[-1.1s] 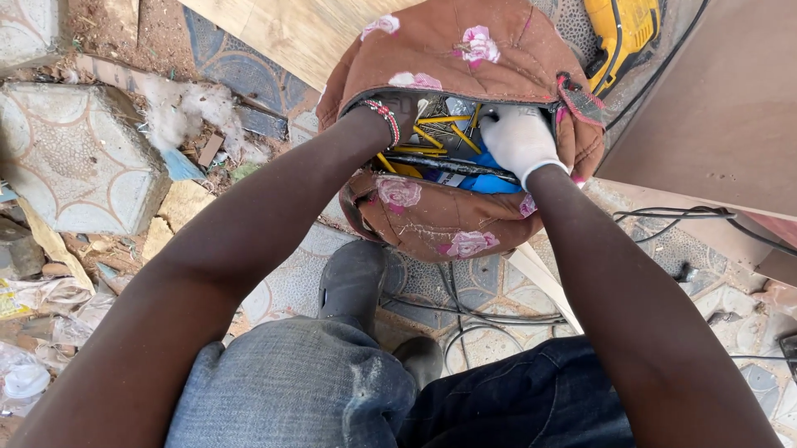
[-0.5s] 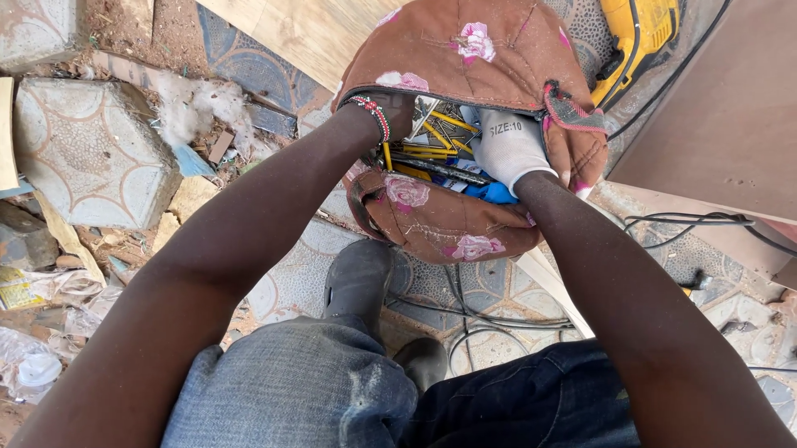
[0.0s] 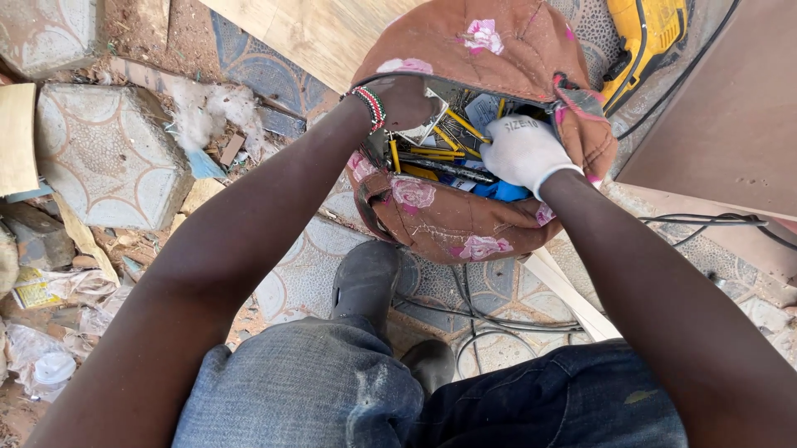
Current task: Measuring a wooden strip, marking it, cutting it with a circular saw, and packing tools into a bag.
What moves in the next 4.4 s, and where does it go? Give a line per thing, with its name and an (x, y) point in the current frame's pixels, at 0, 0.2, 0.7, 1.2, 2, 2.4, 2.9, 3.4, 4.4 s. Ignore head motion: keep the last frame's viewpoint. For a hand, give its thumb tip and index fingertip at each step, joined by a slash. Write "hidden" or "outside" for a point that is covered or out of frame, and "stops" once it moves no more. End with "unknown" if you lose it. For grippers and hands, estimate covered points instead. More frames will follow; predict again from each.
left hand: (445, 102)/(420, 104) (471, 89)/(487, 80) (550, 78)/(561, 86) (616, 147)/(689, 130) unknown
right hand: (483, 142)/(493, 149) (485, 134)/(506, 153) (522, 129)/(506, 118) (638, 160)/(625, 128) unknown

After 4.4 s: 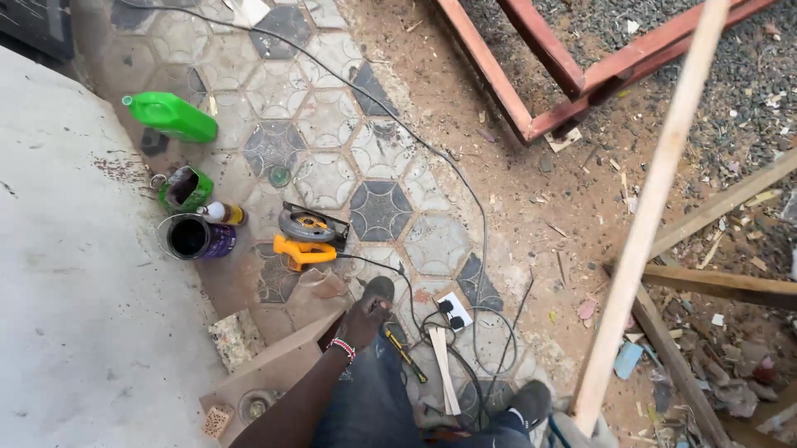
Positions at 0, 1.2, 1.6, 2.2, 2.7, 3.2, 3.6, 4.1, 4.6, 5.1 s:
long wooden strip: (650, 212) (445, 273) (441, 277) (467, 272) (467, 274) (451, 299) (454, 300) (454, 299) (459, 302) (465, 290)
short wooden strip: (445, 371) (445, 371) (441, 361) (445, 356) (490, 397) (460, 396) (468, 387) (468, 387) (472, 397) (473, 389)
orange angle grinder: (257, 408) (257, 408) (257, 408) (257, 408) (257, 408) (257, 408) (257, 408) (271, 387) (216, 330) (206, 288)
left hand: (387, 304)/(391, 312) (452, 303)/(441, 304) (449, 304)/(438, 304) (477, 308)/(458, 301) (476, 314)/(461, 306) (458, 341)/(446, 321) (251, 434)/(252, 433) (303, 415)/(300, 386) (237, 336)/(240, 337) (221, 285)/(217, 292)
right hand: (542, 409)/(540, 403) (438, 321)/(438, 314) (430, 360)/(436, 366) (448, 367)/(453, 363) (488, 373)/(486, 367) (441, 374)/(448, 364) (454, 368)/(458, 368) (454, 367)/(455, 362) (459, 375)/(461, 369) (459, 377)/(462, 368)

